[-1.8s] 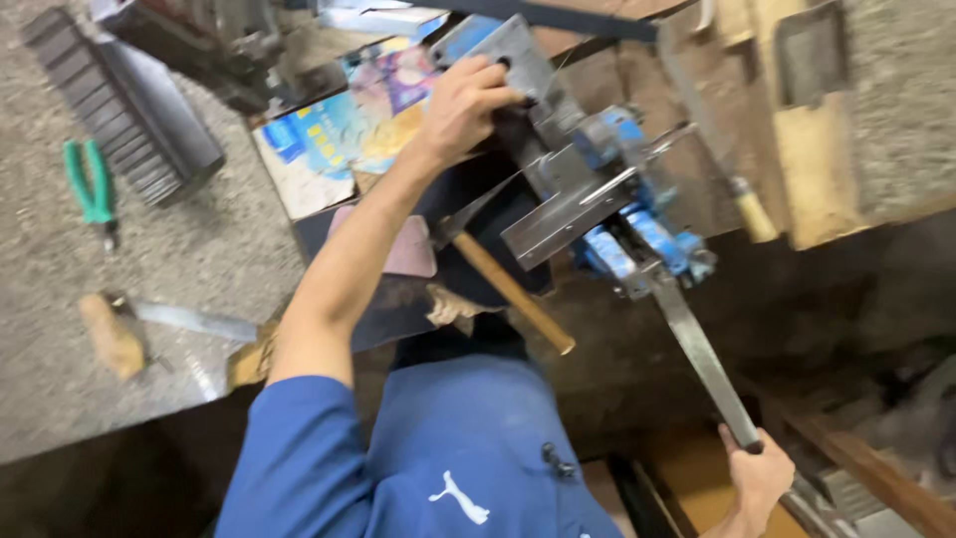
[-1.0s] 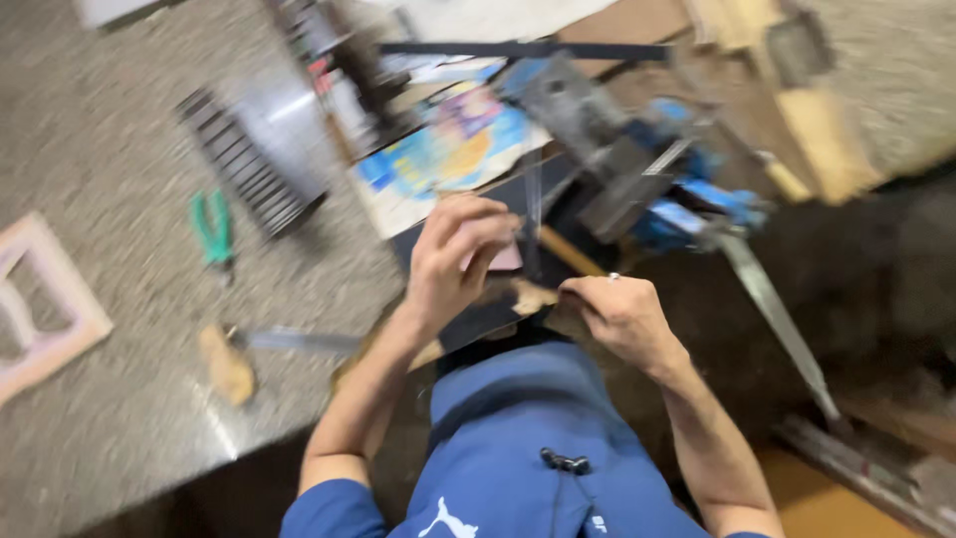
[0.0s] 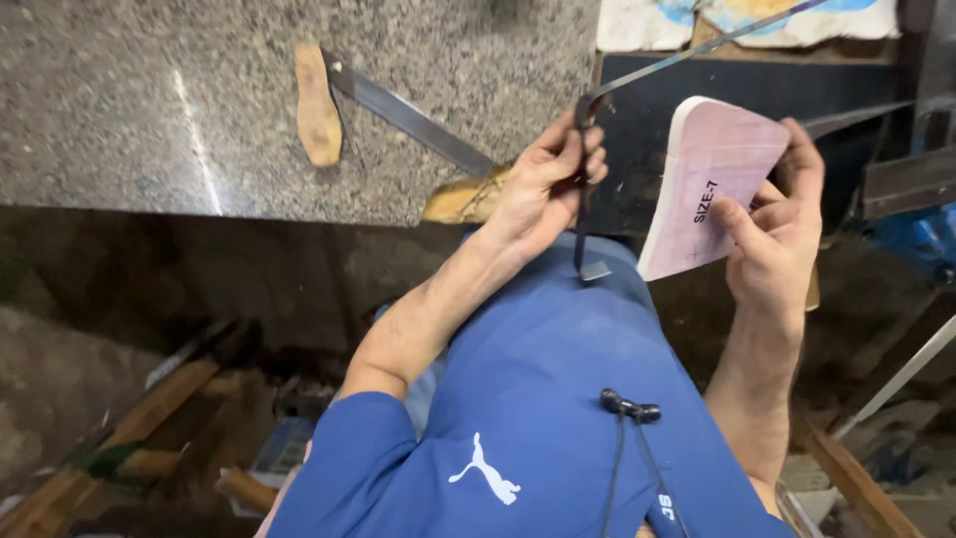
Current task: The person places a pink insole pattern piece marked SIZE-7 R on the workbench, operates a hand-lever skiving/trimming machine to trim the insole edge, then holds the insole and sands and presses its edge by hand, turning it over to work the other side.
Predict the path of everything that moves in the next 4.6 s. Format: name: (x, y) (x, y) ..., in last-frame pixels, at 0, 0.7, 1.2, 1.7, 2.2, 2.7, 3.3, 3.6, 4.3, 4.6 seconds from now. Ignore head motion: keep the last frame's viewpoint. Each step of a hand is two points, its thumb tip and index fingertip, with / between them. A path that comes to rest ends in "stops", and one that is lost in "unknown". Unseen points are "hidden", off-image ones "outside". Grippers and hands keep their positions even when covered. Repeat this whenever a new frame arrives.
pink pattern piece marked SIZE-7: (710, 185) (671, 247) (671, 250) (664, 161) (678, 175) stops
bent steel strip: (597, 93) (653, 172) (664, 173) (809, 179) (920, 136) (951, 263) (937, 23) (884, 33) (876, 37) (877, 39)
steel lever of the blue machine: (901, 377) (901, 377) (901, 377) (901, 377) (901, 377) (901, 377) (778, 358) (779, 379) stops
left hand: (575, 143)/(592, 108) (624, 217)/(645, 192) (635, 255)/(648, 212) (714, 252)/(748, 210) (850, 211)/(901, 186) (946, 227)/outside (849, 8)/(929, 14) (815, 22)/(880, 20) (818, 22)/(879, 28) (822, 22)/(877, 29)
right hand: (714, 199)/(769, 138) (670, 271)/(736, 224) (674, 275)/(732, 230) (675, 184)/(716, 145) (808, 261)/(844, 223) outside (777, 401)/(792, 418) (796, 422)/(806, 432) (782, 426)/(793, 425) (784, 426)/(797, 433)

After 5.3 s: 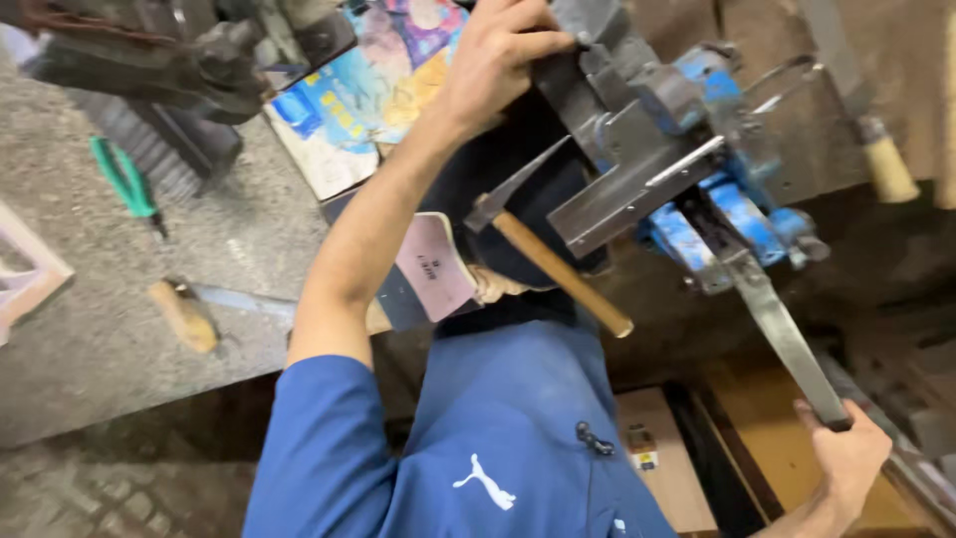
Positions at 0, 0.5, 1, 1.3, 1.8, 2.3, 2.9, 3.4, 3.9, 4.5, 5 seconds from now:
pink pattern piece marked SIZE-7: (432, 266) (432, 266) (432, 266) (432, 266) (432, 266) (433, 252) (495, 256) (430, 340) (436, 345) (415, 340) (446, 344)
bent steel strip: (580, 45) (578, 37) (629, 7) (699, 156) (452, 208) (356, 189) (354, 227) (397, 276) (425, 276) (396, 257) (427, 277)
steel lever of the blue machine: (787, 341) (783, 332) (785, 304) (776, 352) stops
left hand: (538, 60)/(569, 42) (538, 59)/(568, 39) (576, 63)/(610, 32) (576, 205)/(642, 192) (399, 229)/(398, 196) (346, 215)/(362, 201) (347, 255)/(352, 238) (380, 298)/(399, 287) (417, 317)/(421, 284) (387, 304)/(394, 266) (423, 328)/(433, 289)
right hand: (807, 399)/(836, 399) (808, 393)/(832, 394) (792, 366)/(828, 357) (802, 314)/(889, 295) (512, 264)/(496, 244) (453, 241)/(480, 203) (537, 247)/(558, 195) (477, 324)/(508, 260) (478, 331)/(504, 279) (439, 330)/(464, 276) (486, 331)/(516, 285)

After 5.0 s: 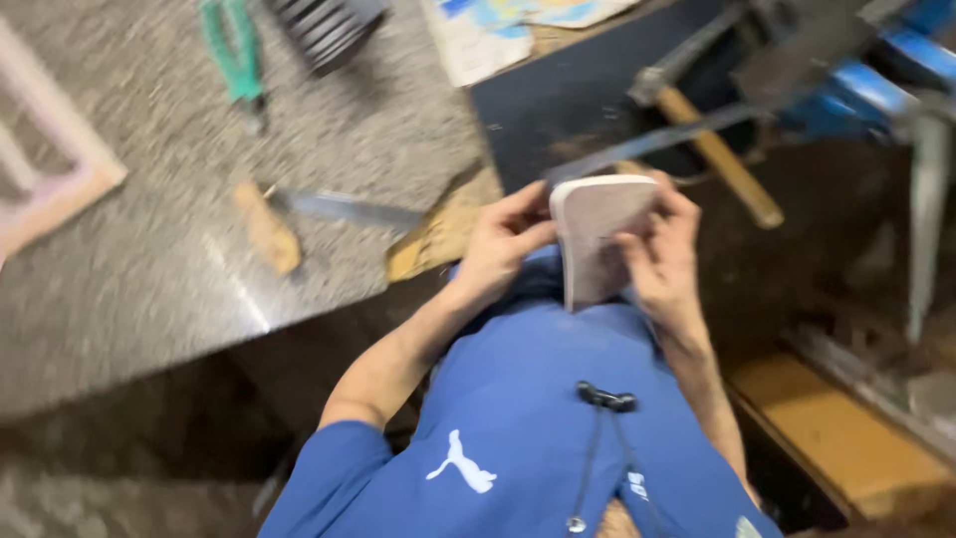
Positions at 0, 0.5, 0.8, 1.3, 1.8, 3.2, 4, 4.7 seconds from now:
pink pattern piece marked SIZE-7: (600, 232) (597, 232) (626, 187) (591, 152) (591, 152) (591, 152) (591, 152) (633, 118)
bent steel strip: (565, 173) (568, 170) (558, 144) (657, 124) outside outside outside outside
steel lever of the blue machine: (926, 232) (926, 232) (926, 232) (926, 232) (874, 219) (846, 266) (925, 233) (925, 233)
left hand: (557, 228)/(564, 191) (564, 232)/(565, 201) (564, 208)/(561, 185) (632, 203)/(635, 172) outside outside outside (452, 49)/(465, 7)
right hand: (618, 235)/(655, 183) (624, 230)/(660, 169) (663, 181)/(688, 132) (652, 153)/(668, 120) (842, 270)/(906, 261) (859, 324)/(883, 333) (785, 207)/(811, 187) (649, 114)/(687, 51)

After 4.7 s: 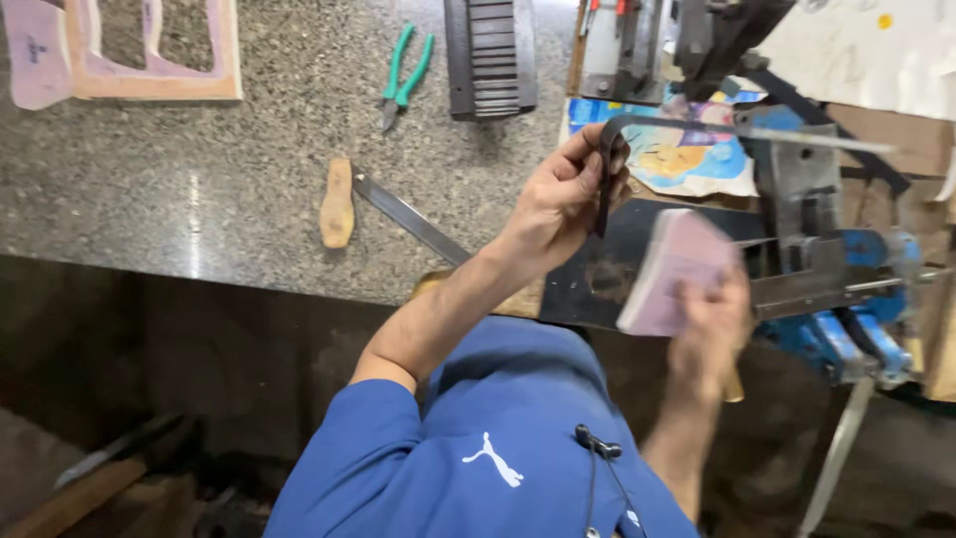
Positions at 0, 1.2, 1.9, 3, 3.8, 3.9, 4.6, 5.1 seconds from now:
pink pattern piece marked SIZE-7: (675, 272) (652, 374) (636, 358) (625, 270) stops
bent steel strip: (627, 121) (631, 321) (616, 298) (748, 229) (752, 389) (775, 436) (754, 416) (754, 415)
wooden-handled hammer: (732, 344) (732, 344) (732, 344) (727, 308) (773, 432) (769, 477) outside (870, 509)
left hand: (597, 161)/(616, 140) (613, 347)/(629, 324) (601, 340)/(605, 327) (658, 222)/(700, 218) (707, 377)/(721, 373) (727, 417)/(743, 414) (739, 419)/(735, 407) (732, 424)/(732, 412)
right hand: (677, 275)/(720, 246) (646, 392)/(700, 360) (640, 371)/(678, 330) (707, 308)/(705, 302) (706, 414)/(718, 404) (709, 451)/(722, 443) (744, 501)/(785, 510) (736, 476)/(766, 475)

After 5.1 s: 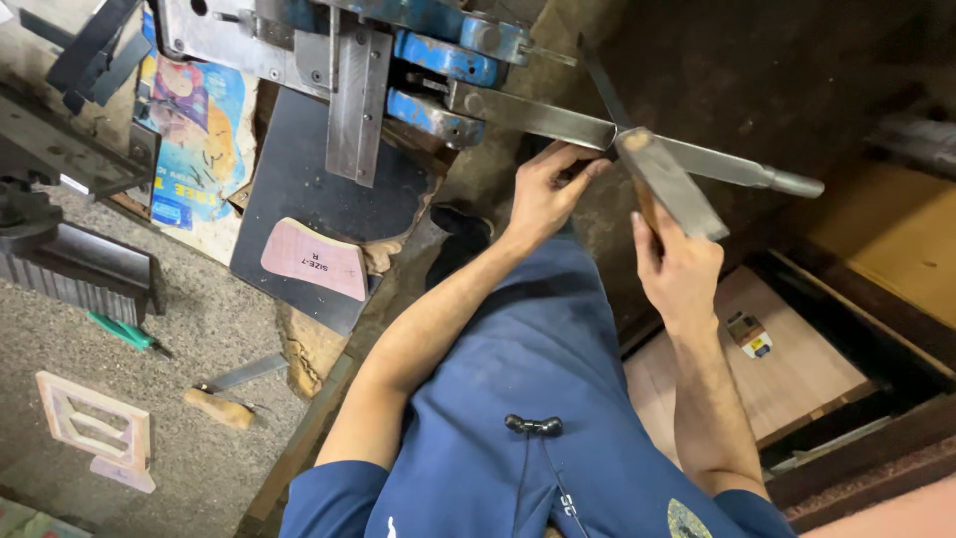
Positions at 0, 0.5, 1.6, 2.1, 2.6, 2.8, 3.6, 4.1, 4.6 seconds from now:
pink pattern piece marked SIZE-7: (315, 260) (315, 260) (315, 260) (311, 247) (283, 292) (315, 320) (388, 310) (395, 302) (395, 293)
bent steel strip: (618, 127) (624, 119) (216, 288) (220, 294) (272, 262) (309, 254) (340, 285) (347, 278) (334, 279)
wooden-handled hammer: (651, 202) (664, 187) (383, 238) (352, 218) stops
left hand: (604, 167)/(598, 152) (609, 169)/(602, 155) (252, 324)/(229, 309) (254, 326)/(237, 302) (301, 297)/(282, 269) (332, 293)/(322, 255) (339, 317)/(335, 280) (363, 311)/(360, 287) (361, 316)/(353, 287)
right hand: (640, 219)/(656, 191) (649, 206)/(669, 160) (423, 222)/(409, 173) (379, 237)/(340, 176) (360, 260)/(329, 169) (382, 287)/(347, 203) (432, 302)/(418, 222) (431, 297)/(415, 219) (423, 290)/(410, 215)

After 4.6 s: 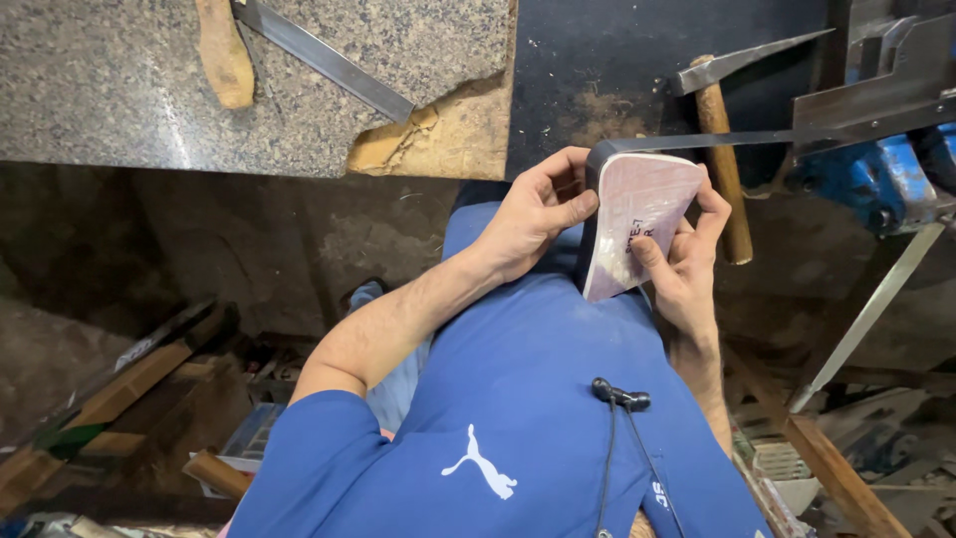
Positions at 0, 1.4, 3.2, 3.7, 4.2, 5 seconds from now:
pink pattern piece marked SIZE-7: (638, 218) (606, 132) stops
bent steel strip: (615, 145) (779, 150) outside outside outside outside
steel lever of the blue machine: (869, 314) (869, 314) (742, 351) (755, 364) (744, 344) (733, 283)
left hand: (595, 200)/(604, 167) (706, 182)/(735, 159) outside outside unknown
right hand: (634, 236)/(692, 178) (795, 183)/(770, 149) (754, 405)/(769, 406) (765, 415)/(781, 420) (754, 401)/(768, 409) (736, 345)/(759, 350)

